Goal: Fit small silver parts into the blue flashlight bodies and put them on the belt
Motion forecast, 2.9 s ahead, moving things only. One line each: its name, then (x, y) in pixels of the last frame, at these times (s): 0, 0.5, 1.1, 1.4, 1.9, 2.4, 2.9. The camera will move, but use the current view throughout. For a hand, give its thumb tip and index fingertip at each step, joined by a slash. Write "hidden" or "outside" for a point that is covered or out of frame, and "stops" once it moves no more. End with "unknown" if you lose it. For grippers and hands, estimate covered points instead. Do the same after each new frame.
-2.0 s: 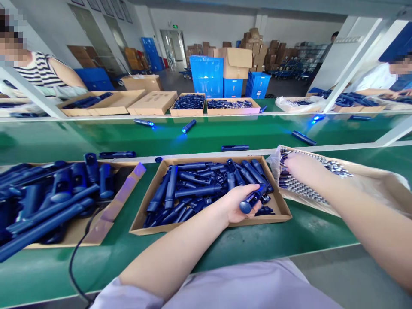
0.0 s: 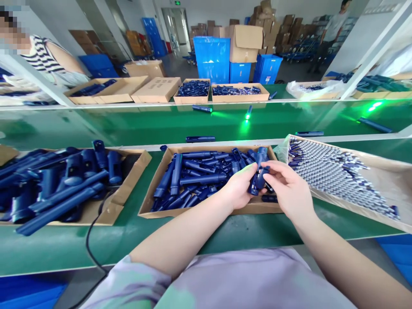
blue flashlight body: (259, 170) (258, 169) (259, 171) (256, 143) (213, 114) stops
blue flashlight body: (200, 139) (200, 139) (200, 139) (200, 139) (200, 139) (281, 116) (266, 170)
left hand: (256, 164)/(264, 168) (257, 163)/(263, 168) (267, 168)/(268, 173) (255, 140)/(255, 151) (256, 127)/(253, 127) (271, 133)/(268, 127) (259, 165)/(270, 172)
right hand: (264, 174)/(263, 164) (265, 179)/(262, 173) (273, 185)/(275, 170) (307, 213)/(301, 203) (310, 213)/(304, 202) (310, 167)/(304, 166) unknown

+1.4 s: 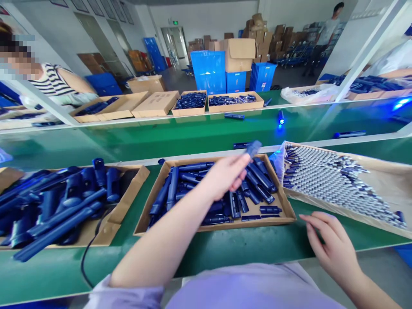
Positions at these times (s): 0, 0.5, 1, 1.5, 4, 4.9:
blue flashlight body: (248, 154) (207, 127) stops
blue flashlight body: (243, 145) (243, 145) (278, 122) (263, 183) (254, 185) (256, 188)
left hand: (248, 152)/(250, 161) (252, 135)/(249, 135) (266, 141)/(263, 135) (254, 176)/(266, 183) (256, 175)/(268, 185) (258, 179)/(259, 190)
right hand: (307, 224)/(300, 214) (310, 223)/(303, 212) (307, 175)/(301, 174) unknown

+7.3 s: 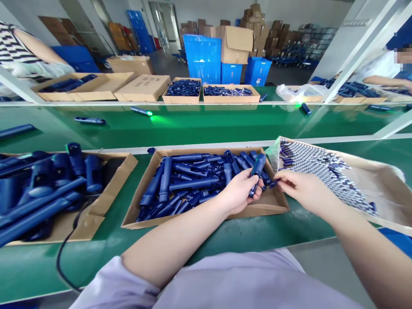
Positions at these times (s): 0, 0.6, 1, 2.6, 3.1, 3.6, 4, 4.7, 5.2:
blue flashlight body: (256, 174) (257, 175) (258, 174) (367, 125) stops
blue flashlight body: (90, 121) (90, 121) (90, 121) (90, 121) (90, 121) (225, 93) (257, 150) (253, 168) (245, 164)
small blue battery cover: (272, 183) (282, 179) (258, 183) hidden hidden hidden hidden hidden hidden
left hand: (261, 178)/(261, 180) (259, 174)/(259, 177) (259, 172)/(262, 173) (200, 129)/(197, 127) (193, 122)/(190, 116) (207, 122)/(204, 116) (245, 143)/(251, 153) (246, 160)/(255, 158) (242, 159)/(247, 158)
right hand: (279, 183)/(274, 182) (278, 175)/(279, 165) (263, 178)/(262, 174) unknown

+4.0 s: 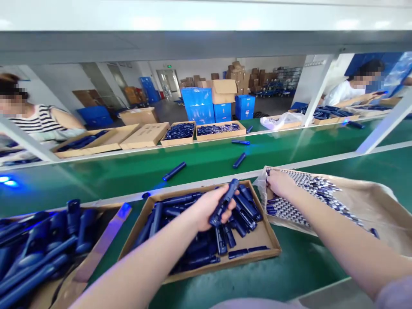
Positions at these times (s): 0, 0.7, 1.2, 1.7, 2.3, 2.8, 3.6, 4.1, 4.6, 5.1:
blue flashlight body: (224, 203) (219, 222) (212, 217) (226, 219) (239, 224) (243, 227) (244, 230) (241, 230) (143, 243) (193, 218)
left hand: (228, 184)/(236, 192) (233, 199)/(241, 195) (230, 198)/(235, 196) (237, 201)/(247, 208) (248, 208)/(252, 217) (252, 211)/(256, 220) (256, 214)/(257, 222) (254, 213)/(255, 219) (202, 178)/(209, 179) (216, 188)/(226, 190)
right hand: (268, 181)/(270, 182) (246, 225)/(246, 224) (240, 236)/(234, 221) (267, 186)/(272, 187) (249, 231)/(245, 228) (276, 182)/(280, 183) (253, 237)/(249, 241) (258, 247)/(247, 235) (244, 233)/(242, 236) (243, 232)/(245, 234)

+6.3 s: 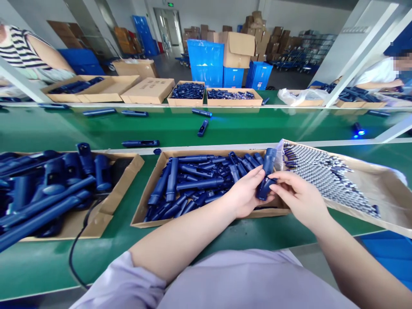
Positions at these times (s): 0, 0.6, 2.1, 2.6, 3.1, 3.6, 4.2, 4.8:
blue flashlight body: (266, 174) (269, 176) (251, 115) stops
blue flashlight body: (140, 143) (140, 143) (210, 127) (264, 172) (262, 172) (258, 171) (260, 183) (264, 189)
left hand: (268, 171)/(271, 170) (275, 174)/(275, 178) (211, 107)/(213, 113) (262, 159)/(261, 157) (262, 158)/(260, 159) (256, 158)/(257, 160) (262, 170)/(273, 175) (267, 177)/(278, 186)
right hand: (272, 185)/(267, 178) (275, 188)/(283, 162) (285, 156)/(286, 157) (278, 189)/(273, 187) (269, 184)/(266, 182) (278, 173)/(269, 166) (289, 161)/(286, 162) (300, 162)/(292, 160)

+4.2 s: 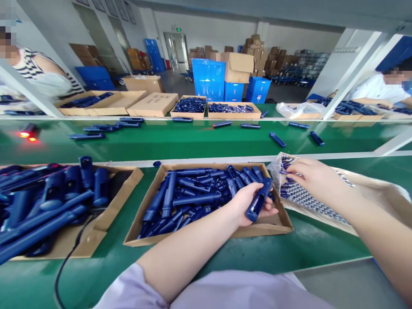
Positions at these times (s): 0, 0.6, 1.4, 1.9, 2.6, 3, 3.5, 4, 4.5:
blue flashlight body: (259, 200) (263, 205) (264, 206) (265, 207) (243, 174) (246, 173) (264, 187) (273, 184) (276, 182)
small silver batteries: hidden hidden (285, 203) (262, 211) (243, 180) (247, 180) (262, 195) (270, 195) hidden
left hand: (262, 185)/(273, 190) (267, 193)/(278, 203) (270, 194)/(276, 206) (272, 193)/(277, 201) (249, 171)/(252, 170) (251, 172)/(254, 168) (264, 182)/(272, 183) (275, 185)/(278, 180) (276, 184)/(282, 179)
right hand: (289, 176)/(286, 177) (300, 178)/(292, 175) (285, 197)/(281, 188) (271, 211)/(265, 203) (242, 218)/(251, 222) (256, 227)/(255, 232) (285, 195)/(279, 191) (284, 193)/(285, 187) (284, 193)/(284, 188)

